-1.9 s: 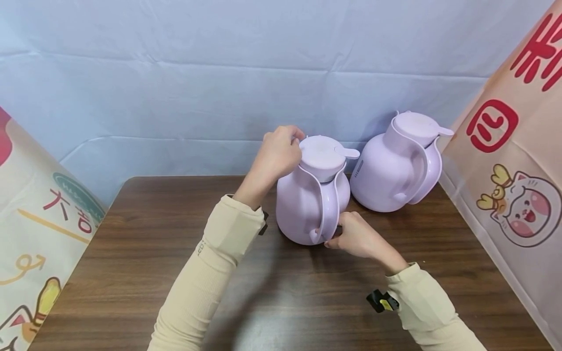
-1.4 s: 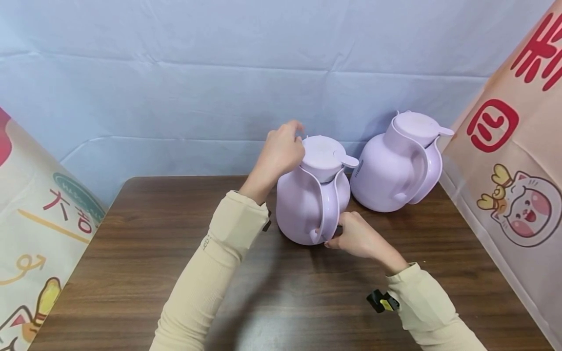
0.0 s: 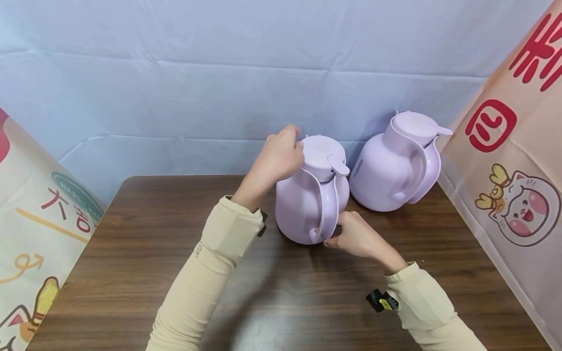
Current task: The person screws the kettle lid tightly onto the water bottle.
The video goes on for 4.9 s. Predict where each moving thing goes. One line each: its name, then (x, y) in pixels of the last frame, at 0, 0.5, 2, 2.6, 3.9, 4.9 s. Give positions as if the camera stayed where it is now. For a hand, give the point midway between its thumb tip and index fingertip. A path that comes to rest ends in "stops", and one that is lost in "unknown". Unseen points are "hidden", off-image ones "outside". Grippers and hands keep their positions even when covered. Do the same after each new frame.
left hand: (307, 136) (310, 132) (301, 148) (306, 145) (302, 145) (298, 134)

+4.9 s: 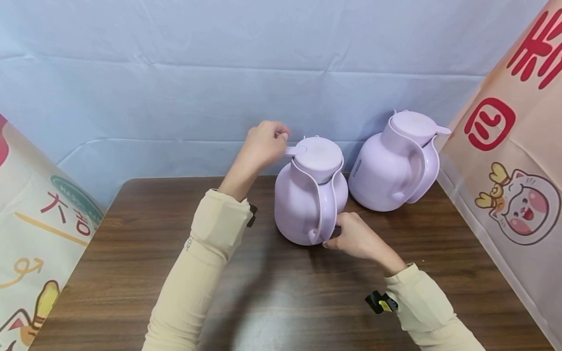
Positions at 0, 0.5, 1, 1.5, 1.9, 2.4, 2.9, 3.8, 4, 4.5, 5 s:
left hand: (295, 135) (297, 153) (303, 146) (307, 138) (305, 139) (303, 145) stops

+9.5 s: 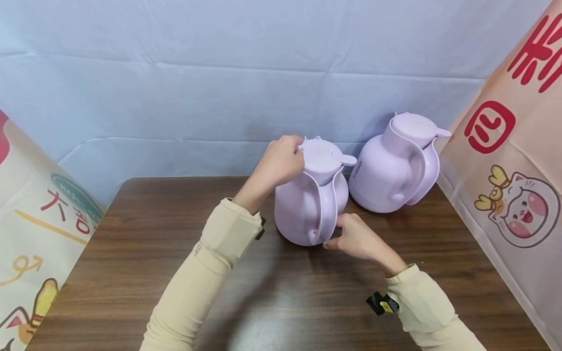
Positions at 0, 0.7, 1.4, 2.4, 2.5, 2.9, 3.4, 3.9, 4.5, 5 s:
left hand: (307, 144) (302, 154) (305, 154) (292, 160) (288, 162) (283, 192) (289, 220) (292, 223) stops

